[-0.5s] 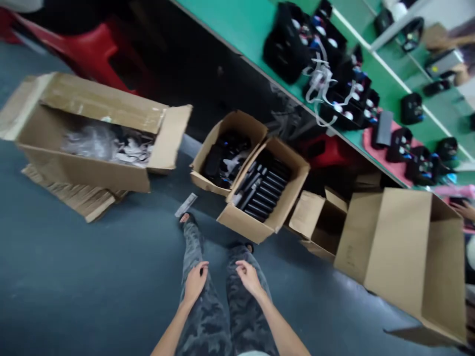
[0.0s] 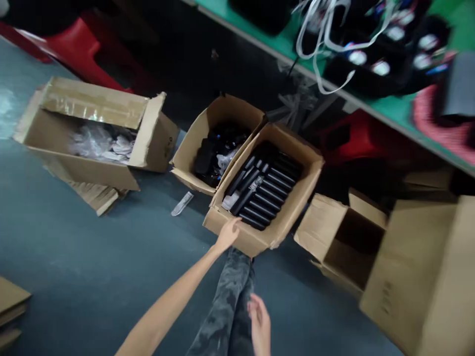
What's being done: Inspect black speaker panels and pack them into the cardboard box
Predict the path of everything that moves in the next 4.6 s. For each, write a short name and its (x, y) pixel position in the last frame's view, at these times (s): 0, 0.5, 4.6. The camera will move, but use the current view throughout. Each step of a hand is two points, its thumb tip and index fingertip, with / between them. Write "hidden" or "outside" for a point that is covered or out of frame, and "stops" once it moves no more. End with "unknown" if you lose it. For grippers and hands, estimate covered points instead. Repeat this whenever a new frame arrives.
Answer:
left hand: (242, 224)/(241, 220) (247, 197)/(244, 196) unknown

